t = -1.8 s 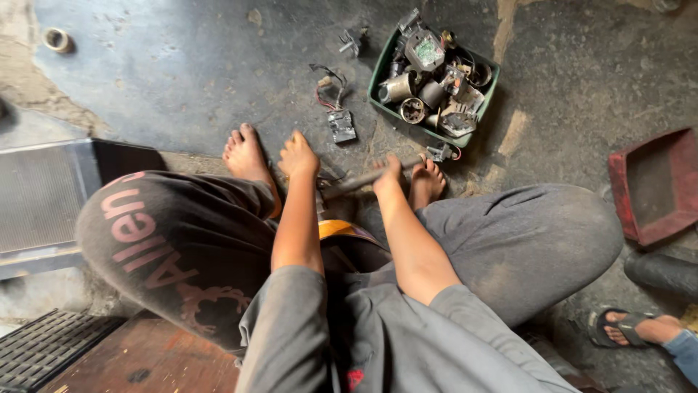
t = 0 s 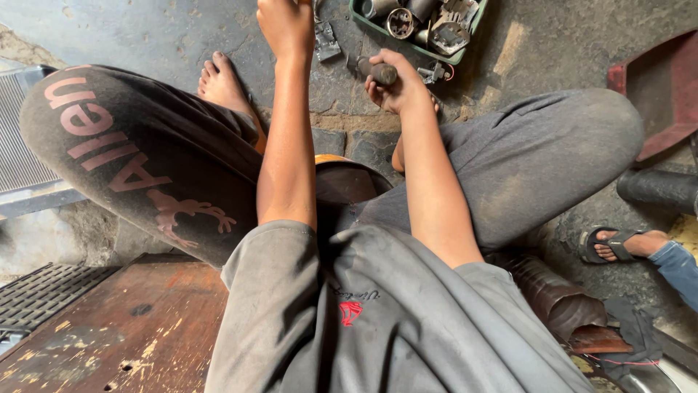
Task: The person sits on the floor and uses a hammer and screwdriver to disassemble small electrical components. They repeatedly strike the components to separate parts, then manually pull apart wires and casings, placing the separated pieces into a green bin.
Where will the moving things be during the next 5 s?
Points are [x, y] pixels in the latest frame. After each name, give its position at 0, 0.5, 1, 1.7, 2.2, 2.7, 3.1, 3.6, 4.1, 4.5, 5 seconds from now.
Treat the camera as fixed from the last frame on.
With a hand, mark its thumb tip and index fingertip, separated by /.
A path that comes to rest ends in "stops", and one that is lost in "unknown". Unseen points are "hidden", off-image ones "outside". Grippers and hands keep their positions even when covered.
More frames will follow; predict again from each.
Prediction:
hammer with dark handle: [371, 70] [373, 91] [374, 90] [375, 85] [369, 88] [367, 86] [368, 87] [370, 86] [367, 86] [371, 32] [381, 4]
right hand: [372, 54]/[368, 70] [364, 79]/[359, 87] [359, 74]/[362, 82] [357, 72]/[359, 79] [354, 74]/[359, 80] [351, 78]/[356, 82] [350, 77]/[356, 81] [352, 77]/[356, 81] [350, 76]/[353, 82] [360, 57]/[360, 53] [377, 69]/[392, 52]

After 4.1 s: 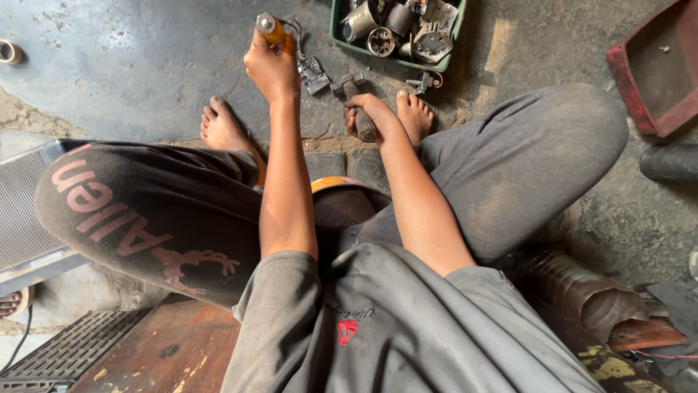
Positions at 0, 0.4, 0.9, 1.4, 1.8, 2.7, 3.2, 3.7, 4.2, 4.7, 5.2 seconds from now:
hammer with dark handle: [358, 105] [352, 55] [354, 31] [361, 66] [368, 69] [369, 71] [365, 69] [352, 69] [349, 42] [380, 70] [361, 64]
orange-handled screwdriver: [273, 32] [282, 25] [302, 22] [294, 26] [267, 28] [278, 26] [280, 25] [283, 23] [295, 18] [283, 15] [270, 12]
left hand: [289, 29]/[272, 23] [297, 29]/[271, 18] [311, 29]/[291, 23] [306, 33]/[289, 25] [281, 21]/[267, 20] [289, 25]/[275, 18] [293, 24]/[277, 19] [296, 23]/[278, 21] [305, 18]/[288, 14] [305, 23]/[291, 17] [286, 13]/[267, 9]
right hand: [340, 98]/[344, 102] [345, 80]/[345, 76] [360, 91]/[372, 73] [357, 107]/[363, 98] [357, 101]/[364, 87] [356, 103]/[361, 91] [352, 105]/[358, 96] [348, 113]/[354, 102] [354, 87]/[362, 68] [360, 100]/[380, 96] [341, 99]/[353, 102]

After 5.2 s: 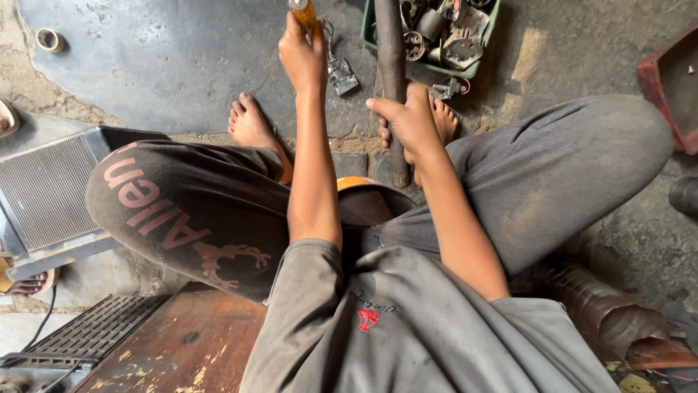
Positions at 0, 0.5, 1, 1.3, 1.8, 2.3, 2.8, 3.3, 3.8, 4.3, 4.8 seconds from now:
hammer with dark handle: [393, 68] [385, 53] [377, 56] [378, 58] [391, 37] [356, 51] [387, 59] [380, 59] [382, 62] [360, 61] [377, 56]
orange-handled screwdriver: [304, 13] [312, 15] [318, 14] [319, 13] [332, 14] [320, 35] [314, 14] [317, 18] [328, 14] stops
left hand: [320, 14]/[301, 10] [325, 17]/[307, 17] [331, 18]/[313, 19] [331, 17]/[313, 19] [343, 22]/[325, 17] [350, 36]/[349, 18] [331, 18]/[314, 10] [331, 21]/[315, 14] [339, 18]/[323, 15] [341, 36]/[336, 31] [343, 29]/[327, 29]
right hand: [371, 101]/[382, 105] [365, 102]/[379, 105] [361, 104]/[376, 105] [363, 104]/[377, 105] [377, 88]/[395, 84] [354, 110]/[372, 101] [366, 96]/[382, 95] [361, 99]/[378, 96] [366, 97]/[384, 92] [369, 112]/[387, 99] [365, 103]/[383, 99]

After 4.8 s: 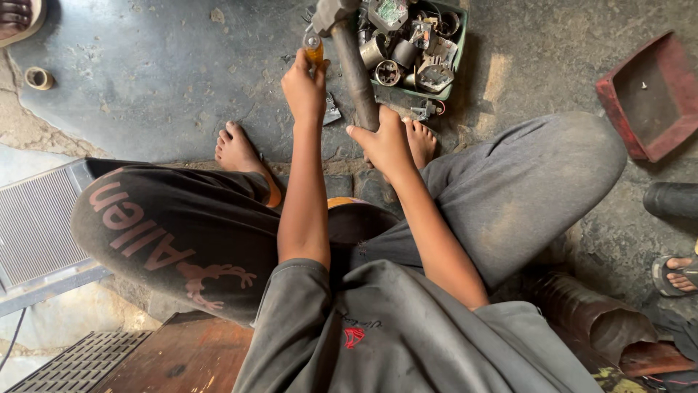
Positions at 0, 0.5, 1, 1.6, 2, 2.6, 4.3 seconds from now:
hammer with dark handle: [357, 82] [339, 84] [349, 74] [385, 56] [333, 75] [359, 62] [367, 130]
orange-handled screwdriver: [313, 50] [312, 53] [311, 49] [328, 46] [340, 54] [321, 52] hidden
left hand: [324, 60]/[309, 60] [318, 56]/[304, 42] [321, 62]/[306, 52] [336, 60]/[323, 54] [337, 68]/[336, 55] [329, 62]/[317, 53] [378, 1]/outside
right hand: [347, 126]/[364, 122] [350, 130]/[367, 119] [349, 129]/[369, 123] [372, 105]/[382, 91] [344, 139]/[362, 129] [355, 120]/[369, 114] [354, 151]/[355, 148]

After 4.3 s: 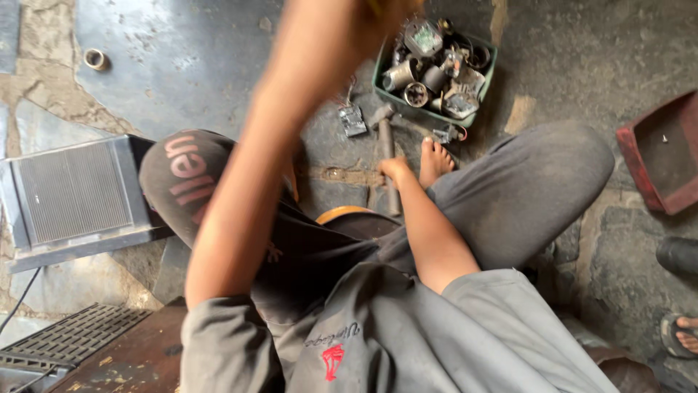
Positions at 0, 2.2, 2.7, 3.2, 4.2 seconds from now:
hammer with dark handle: [387, 147] [403, 156] stops
grey electrical switch assembly with wires: [352, 120] [420, 22] [415, 36] [408, 35] [424, 93]
left hand: [420, 28]/[402, 19] [414, 50]/[411, 21] outside/[389, 9] [407, 33]/[395, 21] [454, 115]/[454, 57]

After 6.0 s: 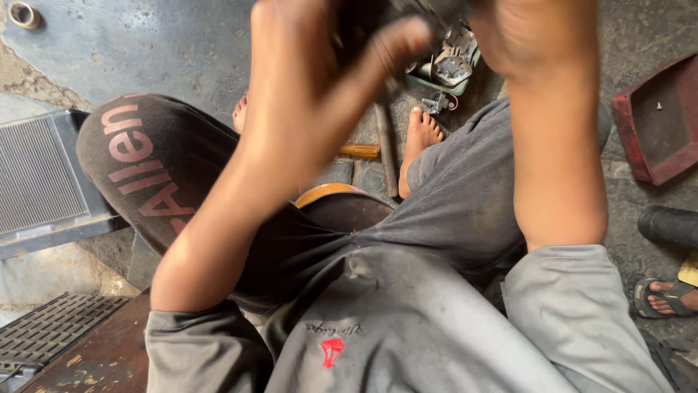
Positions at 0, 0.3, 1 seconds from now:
grey electrical switch assembly with wires: [420, 16] [370, 10] [378, 13]
left hand: [409, 38]/[374, 17] outside [393, 19]/outside

